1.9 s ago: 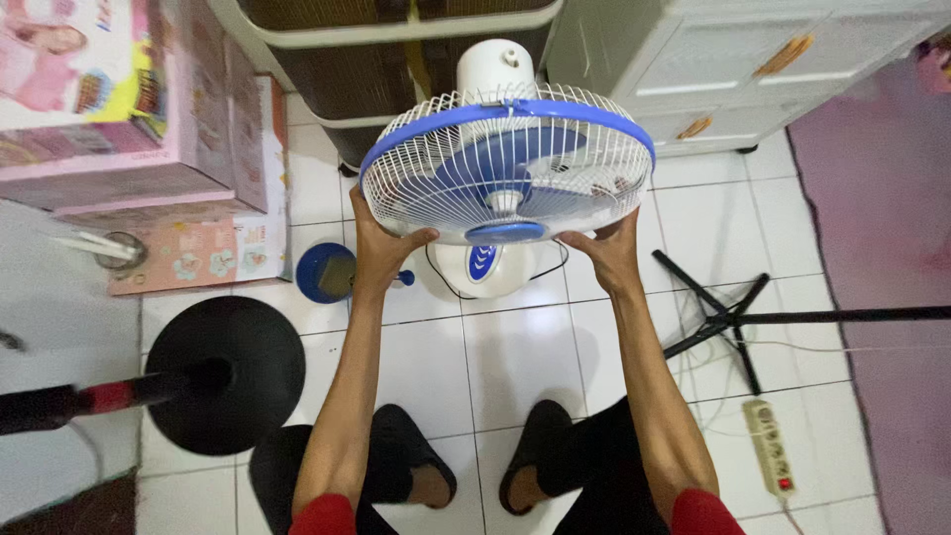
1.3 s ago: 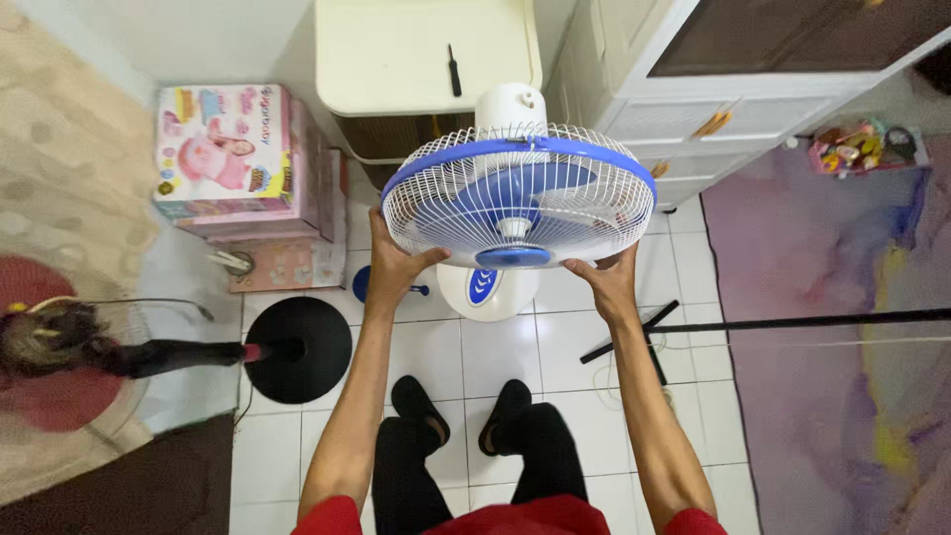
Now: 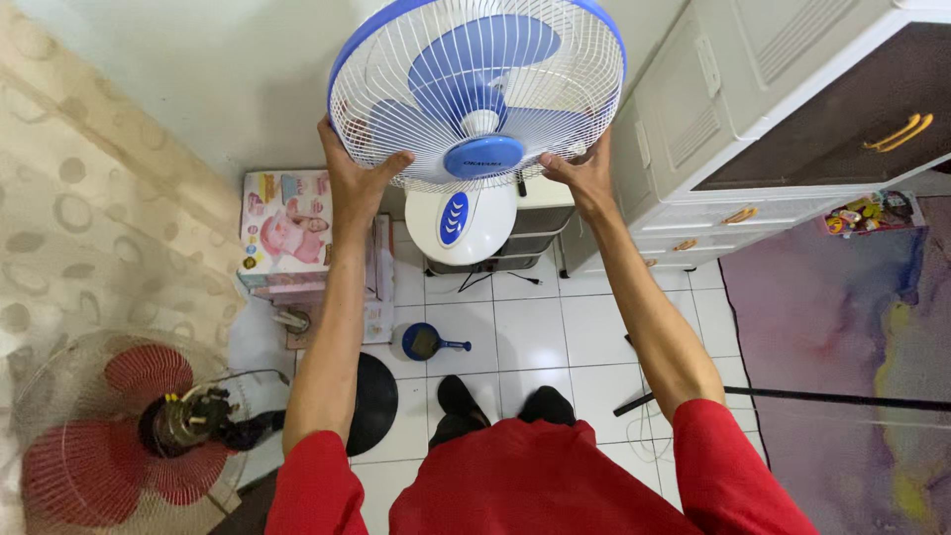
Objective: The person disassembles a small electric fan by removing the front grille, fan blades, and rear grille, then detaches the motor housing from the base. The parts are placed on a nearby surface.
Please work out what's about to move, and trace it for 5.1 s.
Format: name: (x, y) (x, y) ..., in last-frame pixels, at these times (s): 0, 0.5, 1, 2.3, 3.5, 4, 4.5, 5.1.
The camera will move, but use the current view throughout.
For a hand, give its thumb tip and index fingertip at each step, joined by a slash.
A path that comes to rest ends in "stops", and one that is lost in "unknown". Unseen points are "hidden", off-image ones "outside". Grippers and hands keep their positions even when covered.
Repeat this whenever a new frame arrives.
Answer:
blue and white table fan: (475, 119) (469, 74) (469, 62) (459, 100) stops
black fan power cord: (484, 276) (487, 213) (487, 188) (493, 236) (521, 205) (516, 199) (525, 223) (537, 200)
left hand: (414, 155)/(350, 107) (413, 93)/(354, 50) (424, 79)/(364, 43) (478, 219)/(476, 174) (491, 208)/(478, 179) (524, 199)/(531, 207) (508, 162)/(512, 170) (530, 191)/(532, 204)
right hand: (543, 156)/(591, 108) (527, 103)/(566, 66) (525, 86)/(559, 44) (484, 233)/(486, 229) (524, 177)/(525, 175) (532, 176)/(527, 176) (556, 235)/(554, 236) (545, 187)/(552, 197)

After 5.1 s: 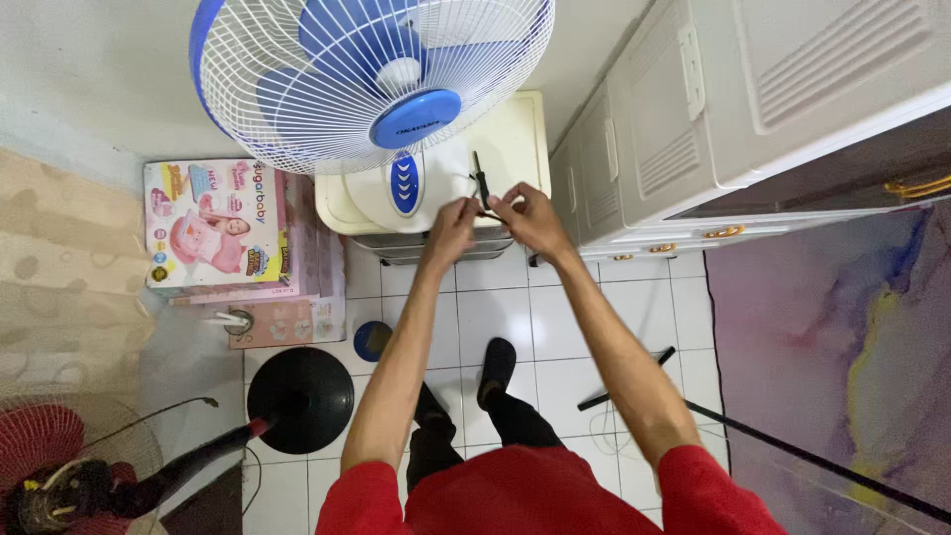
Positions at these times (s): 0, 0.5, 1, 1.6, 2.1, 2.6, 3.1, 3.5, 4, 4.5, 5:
black-handled screwdriver: (481, 181) (481, 181) (481, 181) hidden hidden (483, 177) (468, 194) (458, 186) (472, 181) (466, 169) (464, 169)
black fan power cord: (487, 213) (512, 234) (510, 153) (509, 91) (519, 89) (492, 125) (494, 133) (495, 128) (507, 151) (507, 127) (505, 144)
left hand: (477, 201)/(482, 216) (424, 187)/(432, 204) (485, 177)/(501, 184) (506, 122)/(528, 143) (501, 135)/(510, 147) (496, 187)/(480, 186) (480, 206)/(471, 218) (467, 199)/(458, 209) (478, 196)/(468, 205) (473, 189)/(466, 196) (471, 183)/(465, 187)
right hand: (493, 201)/(504, 212) (611, 279)/(611, 286) (531, 152)/(523, 153) (509, 169)/(537, 147) (509, 148)/(513, 136) (494, 164)/(495, 149) (491, 177)/(497, 167) (494, 187)/(505, 166) (514, 224)/(525, 210) (515, 175)/(526, 172) (511, 152)/(518, 156)

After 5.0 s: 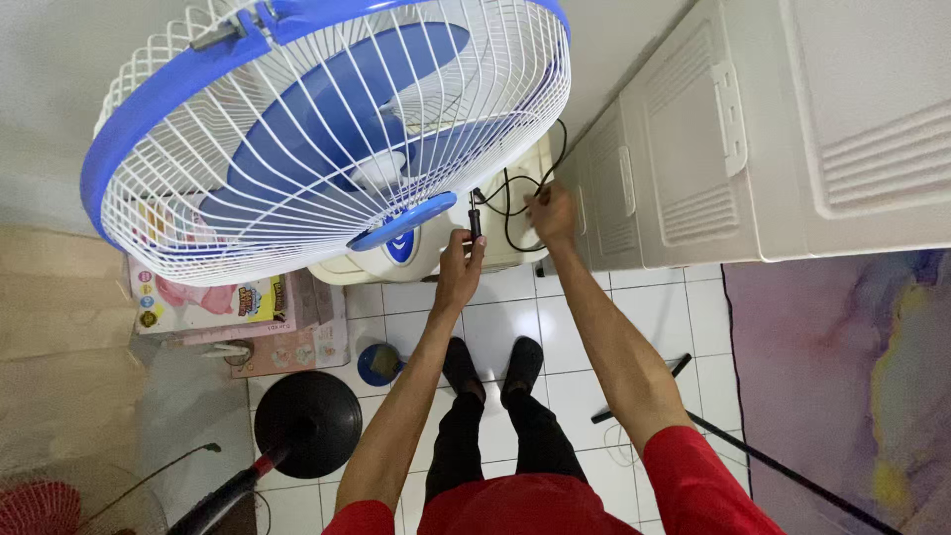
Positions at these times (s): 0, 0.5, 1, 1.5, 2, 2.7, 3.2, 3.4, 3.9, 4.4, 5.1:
blue and white table fan: (345, 149) (345, 149) (345, 149) (345, 149) (382, 140) (381, 149) (308, 199) (308, 199) (329, 166) (345, 182) (346, 177)
black-handled screwdriver: (474, 221) (483, 226) (511, 228) (600, 123) (566, 144) (558, 188) (625, 151) (637, 86) outside outside outside
black fan power cord: (522, 208) (522, 195) (523, 253) stops
left hand: (482, 240)/(475, 241) (492, 246)/(486, 251) (473, 279)/(465, 255) (226, 281)/(152, 203) (225, 243)/(243, 169) (217, 190)/(249, 142) (101, 138)/outside (151, 71)/outside outside (293, 1)/outside (311, 18)/outside
right hand: (526, 196)/(534, 200) (511, 225)/(509, 231) (501, 244)/(497, 230) (556, 131)/(594, 86) (547, 124)/(559, 92) (532, 175)/(555, 143) (602, 157)/(620, 127) (658, 81)/(642, 58) (483, 7)/outside (497, 18)/outside (473, 25)/outside

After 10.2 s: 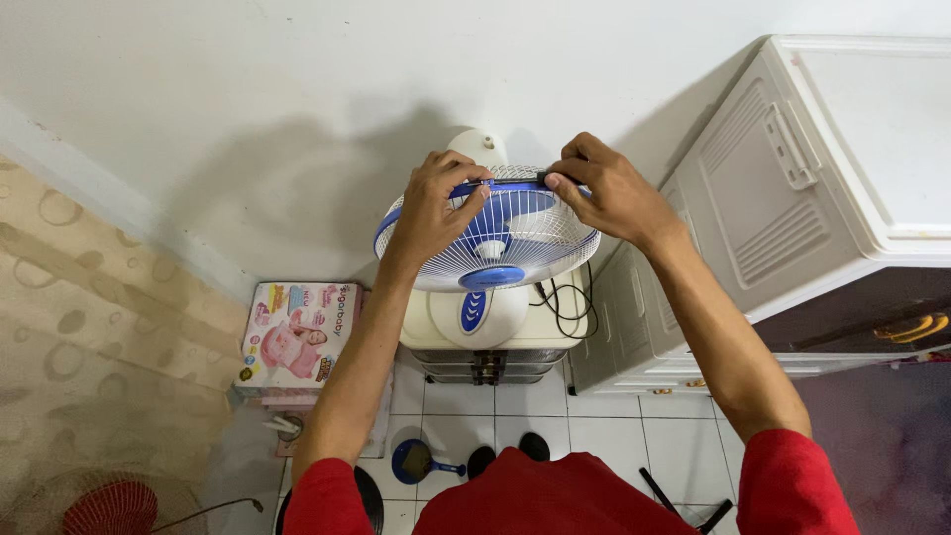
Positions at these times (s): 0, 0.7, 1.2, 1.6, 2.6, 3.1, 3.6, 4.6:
right hand: (547, 185)/(552, 177) (546, 197)/(558, 177) (544, 196)/(559, 176) (539, 197)/(551, 176) (542, 201)/(558, 180) (541, 201)/(554, 176) (537, 202)/(551, 171) (538, 188)/(545, 177)

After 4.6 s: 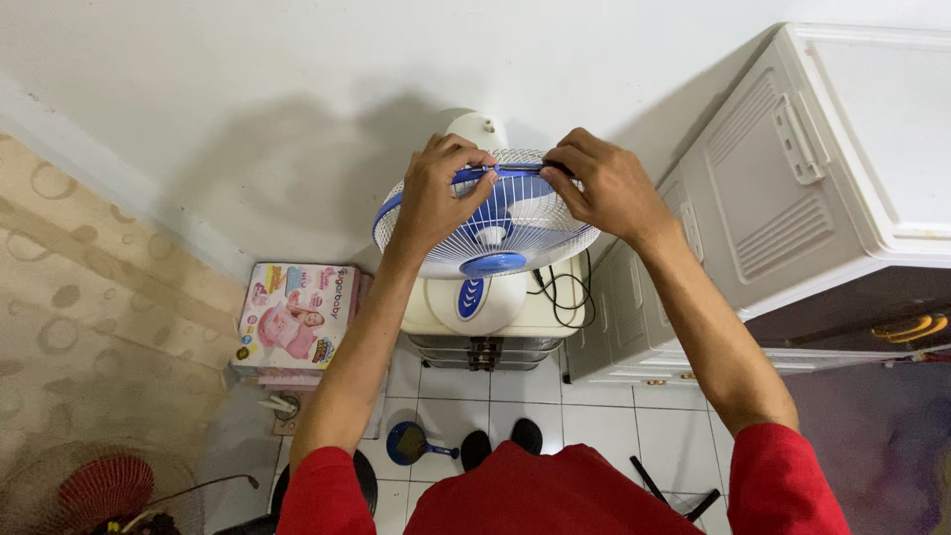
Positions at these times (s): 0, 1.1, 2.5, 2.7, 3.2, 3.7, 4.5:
blue and white table fan: (487, 232) (488, 231) (488, 230) (488, 232) (489, 232) (485, 232) (493, 250)
black-handled screwdriver: (539, 166) (544, 166) (547, 166) (543, 167) (543, 166) (568, 177) (546, 239)
left hand: (495, 177)/(492, 166) (497, 178)/(493, 167) (498, 179)/(493, 167) (500, 180)/(493, 168) (499, 178)/(494, 169) (494, 177)/(489, 165) (505, 256)/(470, 208)
right hand: (542, 175)/(550, 164) (543, 184)/(557, 158) (544, 185)/(560, 156) (545, 172)/(553, 159) (543, 174)/(552, 164) (559, 193)/(575, 170) (525, 234)/(554, 195)

